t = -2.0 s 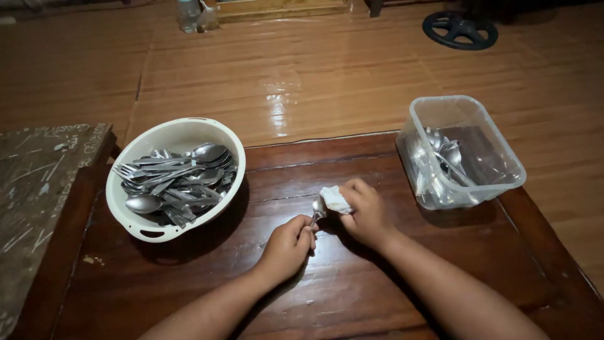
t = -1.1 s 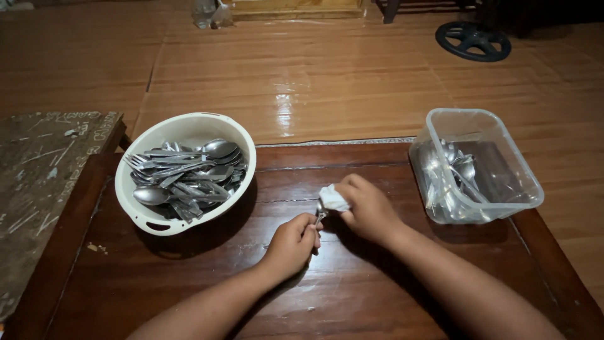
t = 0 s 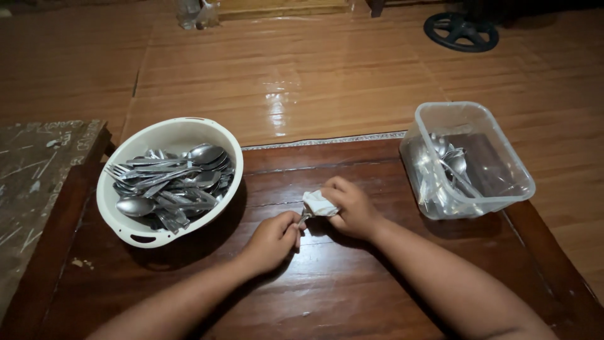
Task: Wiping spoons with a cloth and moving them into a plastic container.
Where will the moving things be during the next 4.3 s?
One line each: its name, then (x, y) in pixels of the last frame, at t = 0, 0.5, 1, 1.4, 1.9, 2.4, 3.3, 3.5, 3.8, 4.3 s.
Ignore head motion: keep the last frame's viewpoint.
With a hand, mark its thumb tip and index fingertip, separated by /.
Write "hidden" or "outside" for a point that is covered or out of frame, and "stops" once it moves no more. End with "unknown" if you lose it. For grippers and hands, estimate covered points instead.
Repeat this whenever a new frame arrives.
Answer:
metal spoon: (304, 217) (276, 203) (273, 204) (285, 209) (302, 207) (299, 221) (307, 211) (305, 208) (305, 207) (307, 190)
white cloth: (319, 203) (318, 199) (320, 197) (320, 196) (314, 189) (309, 201) (321, 192) (324, 194) (324, 185) (310, 209)
left hand: (295, 228)/(304, 230) (266, 217)/(278, 215) (264, 218)/(277, 216) (277, 220)/(288, 219) (301, 212)/(308, 208) (304, 224)/(314, 215) (303, 218)/(313, 220) stops
right hand: (325, 211)/(317, 196) (322, 208)/(314, 193) (320, 204)/(316, 194) (324, 203)/(319, 191) (323, 199)/(314, 183) (319, 211)/(306, 191) (327, 202)/(321, 191) (331, 203)/(324, 189) (334, 197)/(325, 182) (315, 216)/(310, 202)

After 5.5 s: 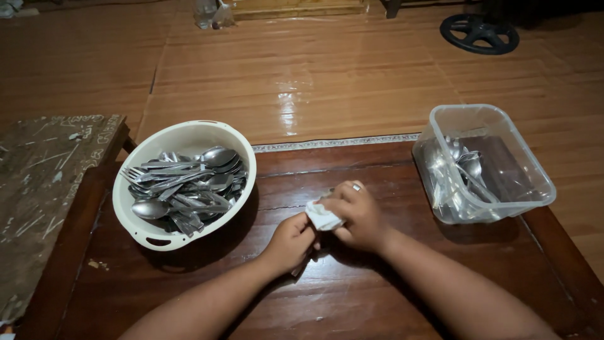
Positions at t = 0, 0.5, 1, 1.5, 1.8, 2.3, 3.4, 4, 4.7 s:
metal spoon: (311, 236) (314, 231) (319, 217) (316, 226) (322, 222) hidden (315, 226) (317, 215) (313, 218)
white cloth: (323, 215) (325, 208) (336, 187) (325, 213) (333, 202) (325, 216) (328, 212) (340, 191) (328, 209)
right hand: (325, 222)/(319, 205) (333, 217)/(326, 199) (342, 200)/(334, 182) (335, 221)/(326, 207) (339, 211)/(329, 196) (333, 225)/(323, 209) (333, 221)/(327, 205) (345, 200)/(338, 186) (333, 217)/(328, 201)

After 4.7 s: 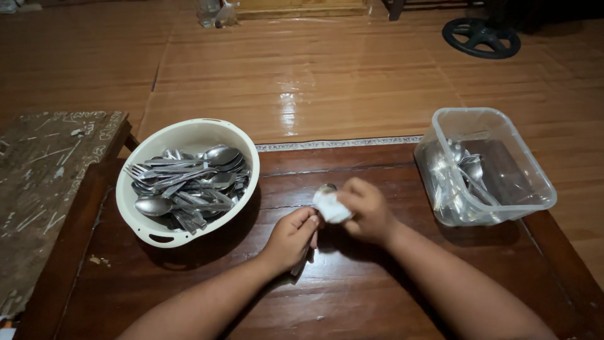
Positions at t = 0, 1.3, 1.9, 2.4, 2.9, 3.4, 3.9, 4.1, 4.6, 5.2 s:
metal spoon: (316, 215) (322, 201) (327, 216) (323, 219) (316, 205) (317, 203) (315, 213) (315, 219) (316, 214) (314, 219)
white cloth: (331, 207) (331, 218) (341, 194) (335, 207) (362, 169) (342, 202) (328, 199) (326, 205) (333, 195) (325, 211)
left hand: (315, 216)/(323, 225) (316, 218)/(326, 225) (321, 225)/(327, 231) (320, 225)/(323, 235) (313, 213)/(322, 212) (319, 212)/(322, 206) (319, 222)/(318, 222) stops
right hand: (336, 215)/(331, 198) (345, 231)/(330, 208) (343, 205)/(339, 191) (339, 214)/(332, 203) (359, 178)/(357, 170) (337, 207)/(335, 191) (335, 210)/(331, 191) (331, 215)/(327, 196) (334, 208)/(336, 189) (325, 222)/(327, 204)

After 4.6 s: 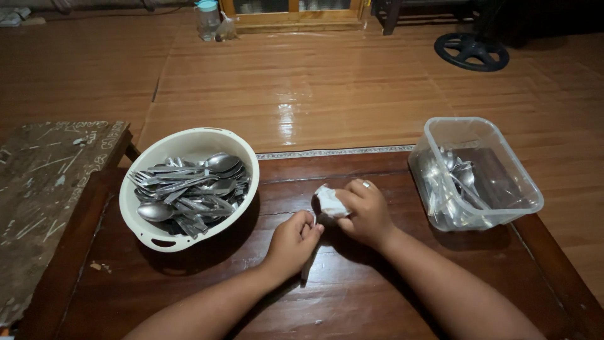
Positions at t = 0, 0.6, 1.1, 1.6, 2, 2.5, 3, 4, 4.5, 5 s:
white cloth: (330, 201) (323, 217) (324, 211) (329, 202) (332, 200) (326, 218) (329, 208) (327, 215) (331, 201) (325, 212)
right hand: (331, 214)/(333, 196) (323, 228)/(324, 210) (327, 222)/(327, 203) (334, 216)/(332, 195) (335, 213)/(333, 196) (325, 231)/(324, 211) (335, 217)/(329, 198) (332, 222)/(327, 208) (336, 213)/(332, 195) (332, 223)/(325, 204)

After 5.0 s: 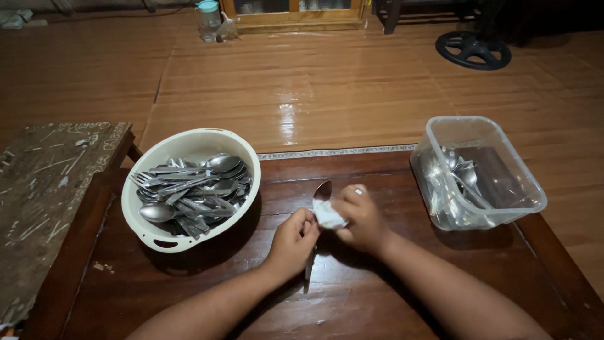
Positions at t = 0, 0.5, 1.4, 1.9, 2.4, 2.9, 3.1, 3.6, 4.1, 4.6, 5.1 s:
metal spoon: (316, 222) (313, 229) (312, 208) (318, 220) (318, 232) (320, 222) (318, 221) (315, 206) (318, 207) (324, 219) (319, 214)
white cloth: (327, 213) (323, 217) (359, 181) (333, 199) (322, 219) (331, 201) (333, 200) (351, 185) (365, 183) (340, 194) (342, 192)
left hand: (318, 228)/(318, 228) (316, 231)/(317, 229) (316, 217)/(316, 220) (320, 229)/(322, 218) (321, 233)/(324, 218) (322, 232)/(322, 222) (322, 231)/(320, 220) (310, 216)/(316, 200) (311, 216)/(325, 215) (323, 226)/(331, 226) (317, 223)/(325, 225)
right hand: (334, 224)/(327, 206) (322, 223)/(321, 210) (353, 188)/(356, 179) (338, 207)/(336, 193) (325, 224)/(320, 210) (333, 208)/(335, 196) (339, 207)/(334, 191) (349, 193)/(352, 179) (357, 184)/(363, 179) (342, 201)/(344, 187) (343, 203)/(342, 185)

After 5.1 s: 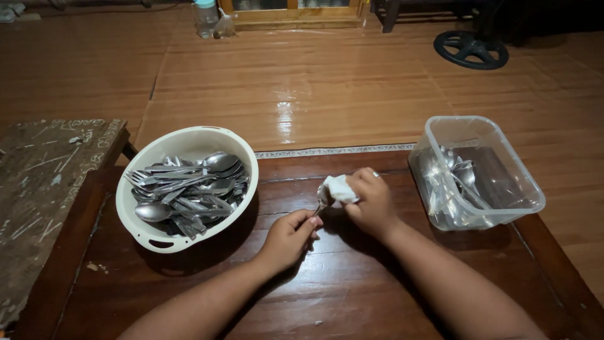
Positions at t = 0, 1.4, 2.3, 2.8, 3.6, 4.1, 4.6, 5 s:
white cloth: (340, 189) (331, 202) (329, 206) (339, 186) (327, 210) (339, 185) (342, 192) (334, 205)
right hand: (341, 200)/(340, 183) (335, 212)/(334, 195) (333, 215)/(331, 205) (344, 198)/(339, 185) (331, 224)/(329, 207) (345, 196)/(342, 183) (345, 204)/(343, 193) (336, 211)/(334, 203)

